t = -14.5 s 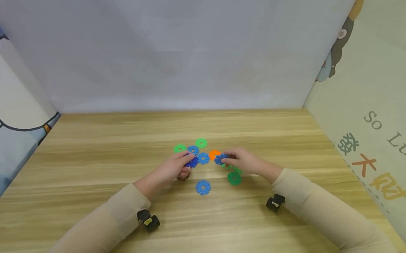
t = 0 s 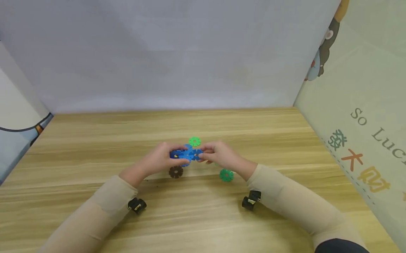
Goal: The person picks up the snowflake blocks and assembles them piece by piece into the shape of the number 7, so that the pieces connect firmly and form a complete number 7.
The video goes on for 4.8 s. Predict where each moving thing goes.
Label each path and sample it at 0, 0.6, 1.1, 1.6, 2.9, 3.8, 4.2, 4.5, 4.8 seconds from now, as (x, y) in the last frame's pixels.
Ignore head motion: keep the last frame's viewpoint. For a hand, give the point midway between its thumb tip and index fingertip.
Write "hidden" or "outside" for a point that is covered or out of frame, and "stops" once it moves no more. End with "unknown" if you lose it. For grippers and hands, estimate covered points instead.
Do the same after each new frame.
dark blue snowflake block: (173, 154) hidden hidden hidden hidden (160, 155) (156, 157) stops
blue snowflake block: (188, 155) (177, 149) (177, 154) (178, 156) (183, 163) hidden hidden hidden hidden
blue snowflake block: (197, 155) (186, 147) (187, 152) (188, 155) (192, 160) (196, 159) hidden hidden hidden
blue snowflake block: (184, 162) (184, 162) (192, 162) (202, 164) (205, 158) (203, 160) (200, 161) stops
right hand: (195, 154) (190, 151) (195, 167) (202, 161) (205, 157) (203, 159) (200, 159) (199, 157) (198, 156)

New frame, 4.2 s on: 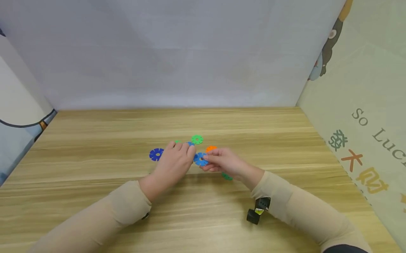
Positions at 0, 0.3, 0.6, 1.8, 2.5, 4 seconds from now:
dark blue snowflake block: (157, 155) (155, 152) (157, 152) (139, 148) (145, 152) (148, 157)
blue snowflake block: (201, 160) (200, 158) (200, 158) (183, 150) (184, 155) (189, 155)
blue snowflake block: (190, 145) (190, 145) (190, 145) (190, 145) (198, 163) (199, 154)
right hand: (200, 157) (199, 156) (199, 155) (190, 155) (197, 159) (199, 154)

